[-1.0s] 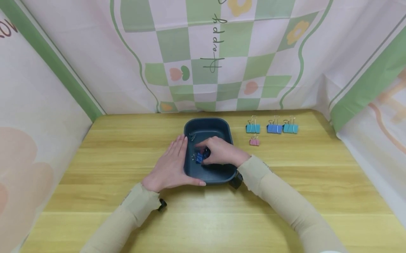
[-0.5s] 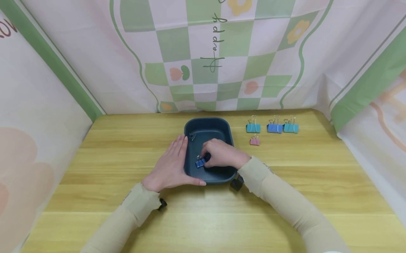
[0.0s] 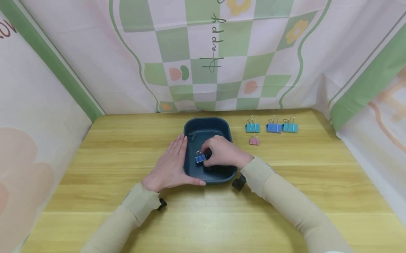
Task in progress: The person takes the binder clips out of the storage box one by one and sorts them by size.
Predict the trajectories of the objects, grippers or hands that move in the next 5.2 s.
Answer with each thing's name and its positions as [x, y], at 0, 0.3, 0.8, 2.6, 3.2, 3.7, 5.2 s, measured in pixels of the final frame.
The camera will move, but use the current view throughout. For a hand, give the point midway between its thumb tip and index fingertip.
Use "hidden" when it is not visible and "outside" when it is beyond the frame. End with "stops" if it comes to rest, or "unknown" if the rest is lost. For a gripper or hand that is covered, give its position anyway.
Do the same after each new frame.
medium blue binder clip: [200, 158] [207, 150] [227, 137] [277, 140] stops
right hand: [210, 159] [218, 151] [238, 139] [287, 142] [286, 144] [286, 134] [228, 143]

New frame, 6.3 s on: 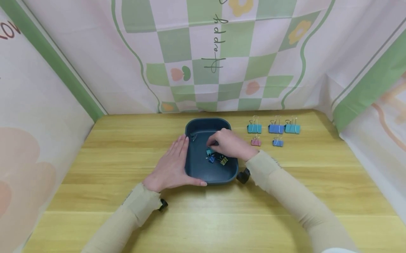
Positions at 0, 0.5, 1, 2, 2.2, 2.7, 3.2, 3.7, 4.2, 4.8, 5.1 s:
medium teal binder clip: [210, 152] [206, 149] [205, 152] [205, 151] [205, 149] [219, 138] [245, 126] [276, 127] [294, 141] stops
right hand: [216, 147] [216, 144] [218, 152] [217, 153] [218, 151] [232, 141] [259, 130] [288, 131] [305, 144] [307, 149] [307, 146]

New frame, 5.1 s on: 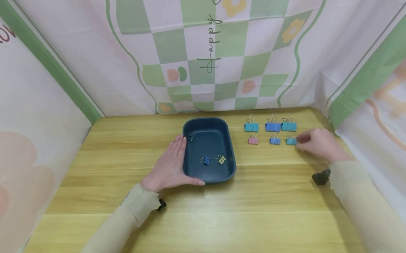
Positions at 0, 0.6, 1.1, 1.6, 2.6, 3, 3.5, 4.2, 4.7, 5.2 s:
small blue binder clip: [207, 161] [207, 161] [207, 161] [207, 161] [207, 161] [206, 161] [207, 163] [207, 163] [209, 152] [222, 137]
right hand: [304, 143] [299, 130] [273, 121] [242, 129] [216, 156] [214, 160] [216, 162] [216, 165] [218, 155] [231, 139]

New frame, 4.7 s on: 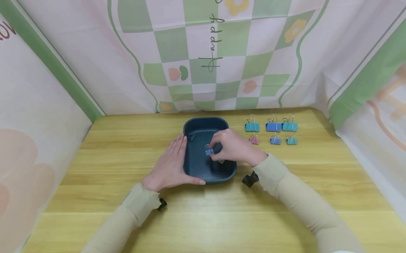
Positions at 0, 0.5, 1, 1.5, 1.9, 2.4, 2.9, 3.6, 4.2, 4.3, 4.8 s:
small blue binder clip: [209, 152] [223, 136] [246, 127] [260, 140] [258, 152] stops
right hand: [219, 154] [232, 138] [256, 129] [269, 142] [267, 154] [266, 155] [268, 146] [247, 140] [228, 153] [227, 153] [225, 155]

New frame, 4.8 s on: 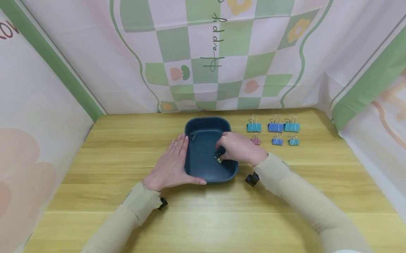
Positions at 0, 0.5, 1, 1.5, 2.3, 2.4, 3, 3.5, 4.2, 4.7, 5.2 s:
small yellow binder clip: [219, 159] [214, 161] [212, 162] [212, 163] [215, 153] [218, 150] [244, 130] [266, 133] [279, 151] [279, 153] [279, 154]
right hand: [226, 155] [223, 159] [223, 161] [223, 162] [226, 154] [229, 151] [257, 132] [278, 135] [290, 154] [290, 157] [290, 153]

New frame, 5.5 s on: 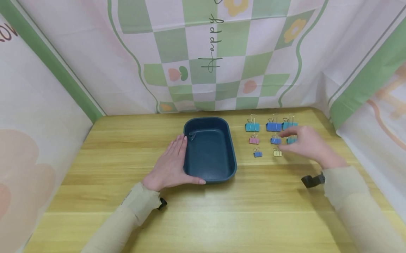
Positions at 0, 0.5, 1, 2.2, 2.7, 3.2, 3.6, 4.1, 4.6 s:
small teal binder clip: [192, 138] [192, 138] [192, 138] [192, 138] [192, 136] [192, 134] [198, 128] [216, 121] [234, 118]
right hand: [286, 142] [261, 129] [224, 128] [199, 134] [199, 138] [201, 134] [208, 128] [226, 123] [245, 119]

